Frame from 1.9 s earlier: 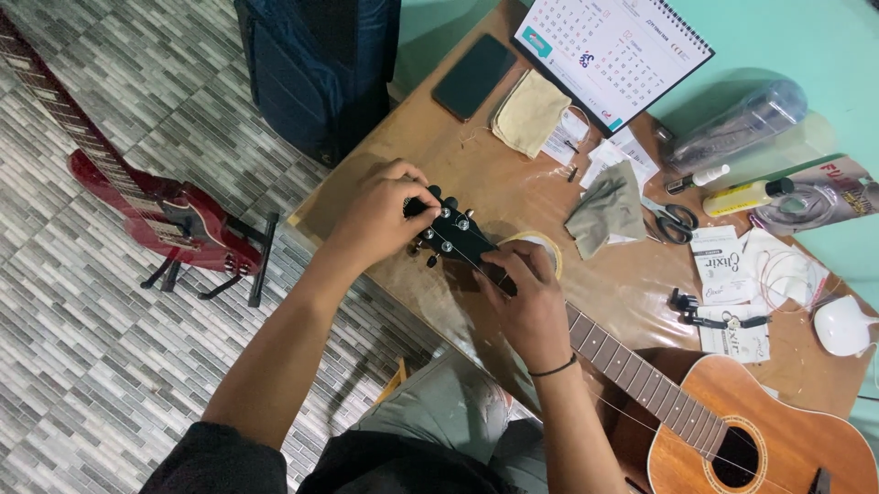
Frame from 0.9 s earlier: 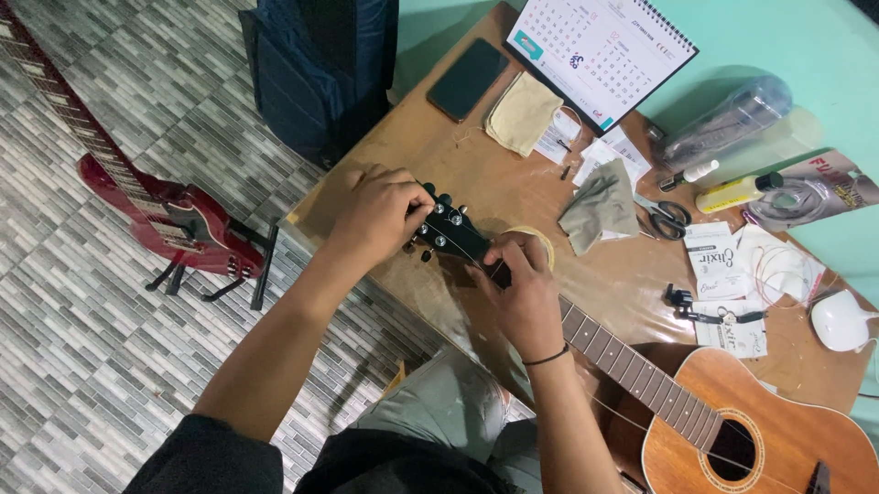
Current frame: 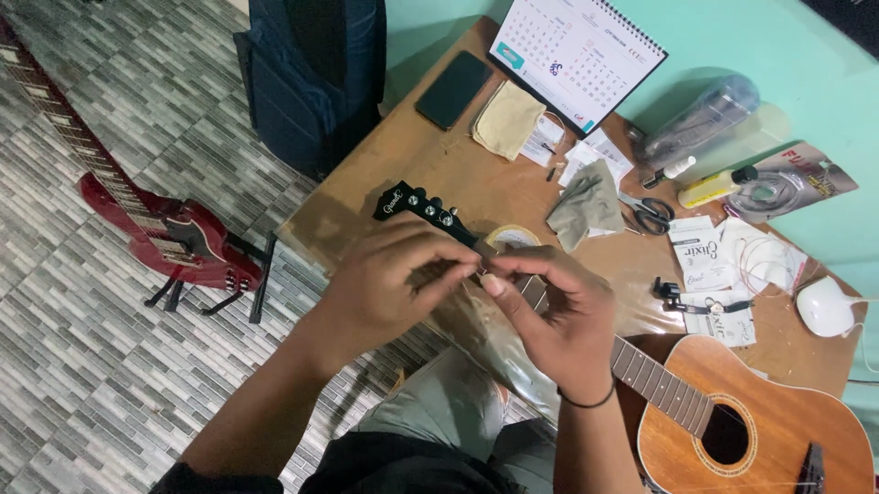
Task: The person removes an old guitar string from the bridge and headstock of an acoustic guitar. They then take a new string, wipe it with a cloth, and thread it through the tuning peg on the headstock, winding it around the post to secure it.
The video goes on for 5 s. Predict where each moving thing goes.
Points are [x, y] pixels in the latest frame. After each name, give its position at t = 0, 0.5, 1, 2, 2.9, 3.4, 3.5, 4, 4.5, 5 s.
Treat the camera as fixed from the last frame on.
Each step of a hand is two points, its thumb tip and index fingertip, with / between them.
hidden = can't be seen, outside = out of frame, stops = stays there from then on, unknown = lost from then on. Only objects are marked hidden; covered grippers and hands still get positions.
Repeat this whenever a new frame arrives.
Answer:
thin metal guitar string: [482, 295] [509, 357] [547, 411] [508, 428] [474, 379] [487, 397] [493, 400] [530, 414] [570, 452] [585, 458]
grey-green wiping cloth: [586, 204] [586, 204] [586, 204] [586, 204] [589, 207] [650, 192] [667, 195] [598, 342] [650, 407] [631, 432]
left hand: [468, 271]/[473, 259] [522, 311]/[533, 306] [579, 352]/[575, 359] [558, 378]/[561, 377] [495, 290]/[491, 309] [512, 298]/[504, 318] [525, 304]/[517, 320] [584, 350]/[599, 355] [588, 398]/[599, 363] [597, 397]/[618, 394]
right hand: [483, 282]/[497, 260] [545, 315]/[545, 310] [611, 365]/[619, 348] [569, 384]/[588, 372] [611, 211]/[615, 215] [706, 181]/[690, 190] [735, 180]/[699, 173] [631, 369]/[616, 353] [704, 445]/[674, 415] [655, 407]/[661, 439]

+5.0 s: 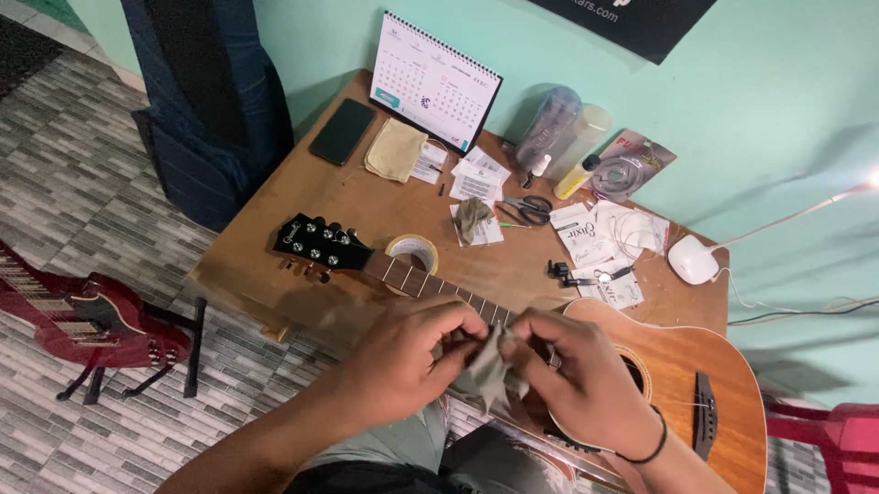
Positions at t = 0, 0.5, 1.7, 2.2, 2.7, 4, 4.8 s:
thin metal guitar string: [460, 401] [454, 391] [464, 419] [462, 410] [454, 406] [457, 419] [463, 414]
grey-green wiping cloth: [492, 368] [532, 291] [490, 371] [494, 390] [537, 311] [517, 361] [499, 384]
left hand: [467, 349]/[477, 339] [475, 344]/[475, 339] [476, 389]/[479, 398] [471, 369]/[479, 361] [477, 358]/[476, 352] [491, 389]/[490, 385] [469, 354]/[479, 354]
right hand: [505, 341]/[517, 368] [574, 300]/[566, 290] [506, 393]/[504, 385] [506, 373]/[510, 392] [577, 306]/[568, 304] [554, 382]/[540, 367] [498, 354]/[520, 385]

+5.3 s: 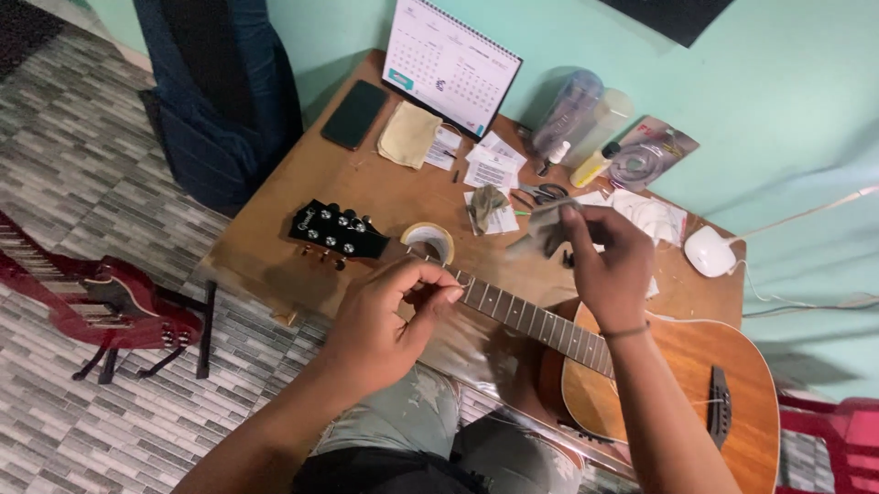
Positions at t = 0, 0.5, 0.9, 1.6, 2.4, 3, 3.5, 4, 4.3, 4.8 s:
thin metal guitar string: [423, 377] [399, 337] [413, 352] [350, 277] [367, 262] stops
grey-green wiping cloth: [547, 226] [468, 197] stops
left hand: [452, 286]/[452, 284] [437, 277]/[439, 285] [464, 306]/[466, 310] [324, 217]/[330, 215] [319, 227]/[313, 238] [323, 225]/[324, 225] stops
right hand: [562, 209]/[563, 218] [485, 224]/[479, 217] [482, 298]/[475, 298] [345, 314]/[355, 267] [393, 265]/[390, 264] [387, 264]/[389, 266] stops

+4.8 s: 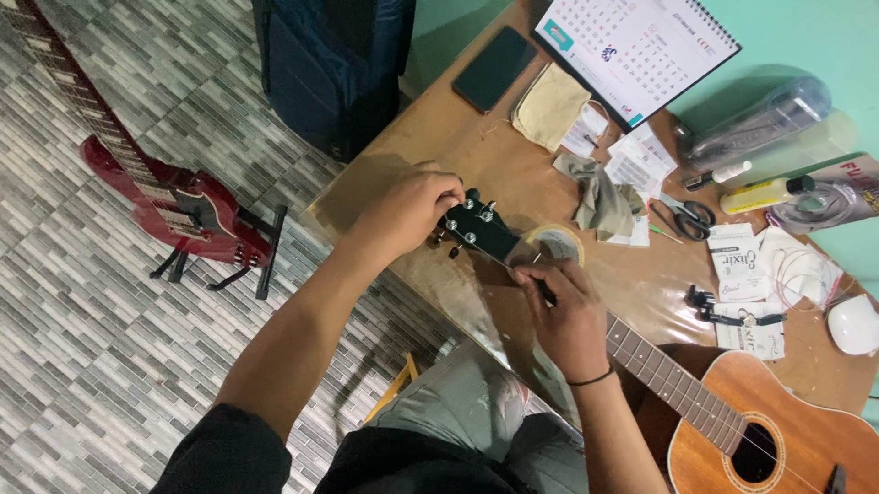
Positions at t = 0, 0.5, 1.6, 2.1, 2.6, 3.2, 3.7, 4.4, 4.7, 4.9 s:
left hand: [451, 205]/[452, 211] [450, 198]/[451, 210] [447, 188]/[445, 209] [449, 197]/[439, 216] [455, 194]/[453, 202] [457, 201]/[453, 203] [451, 214]/[447, 212] stops

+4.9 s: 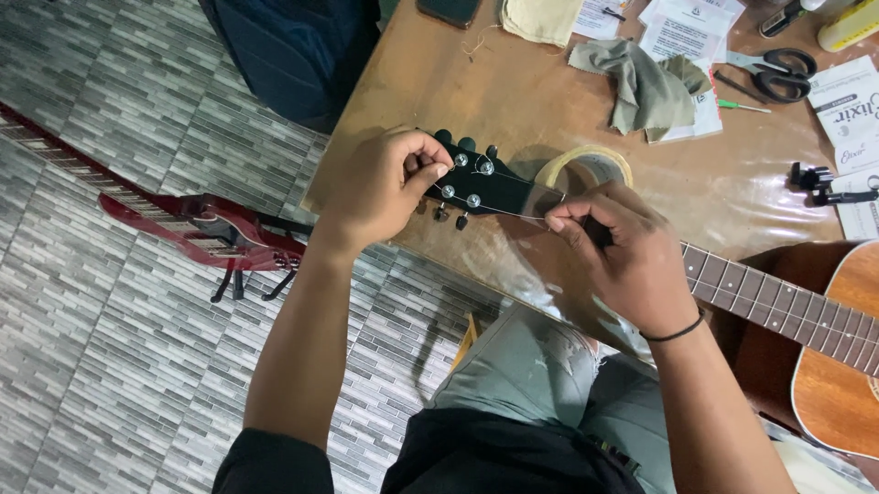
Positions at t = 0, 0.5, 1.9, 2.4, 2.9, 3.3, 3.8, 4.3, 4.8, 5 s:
left hand: [442, 166]/[445, 166] [447, 162]/[446, 158] [454, 155]/[451, 153] [455, 149]/[448, 148] [454, 146]/[450, 147] [457, 146]/[451, 144] [457, 154]/[452, 152] [452, 147]/[451, 145] stops

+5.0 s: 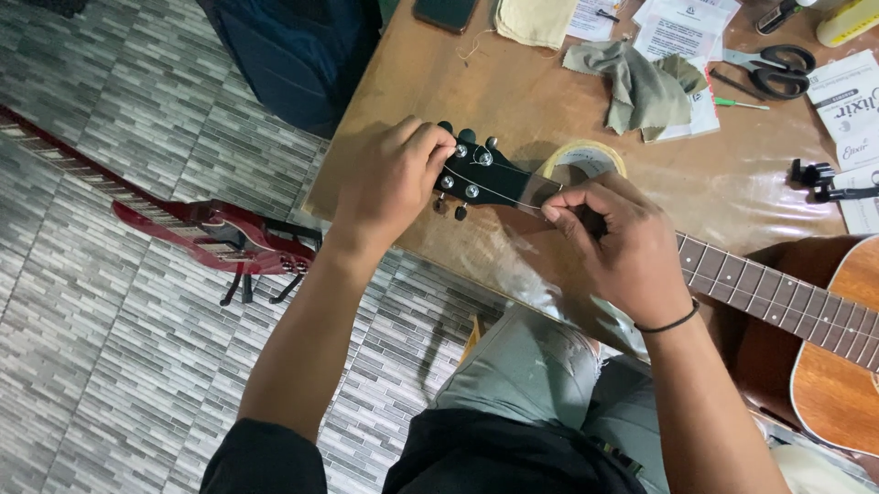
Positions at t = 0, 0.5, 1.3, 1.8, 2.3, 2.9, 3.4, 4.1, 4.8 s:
left hand: [448, 146]/[442, 150] [448, 153]/[441, 152] [451, 155]/[447, 150] [447, 158]/[442, 151] [452, 158]/[443, 159] [439, 154]/[438, 155] [445, 159]/[440, 156] [444, 156]/[442, 158] [439, 167]/[436, 169]

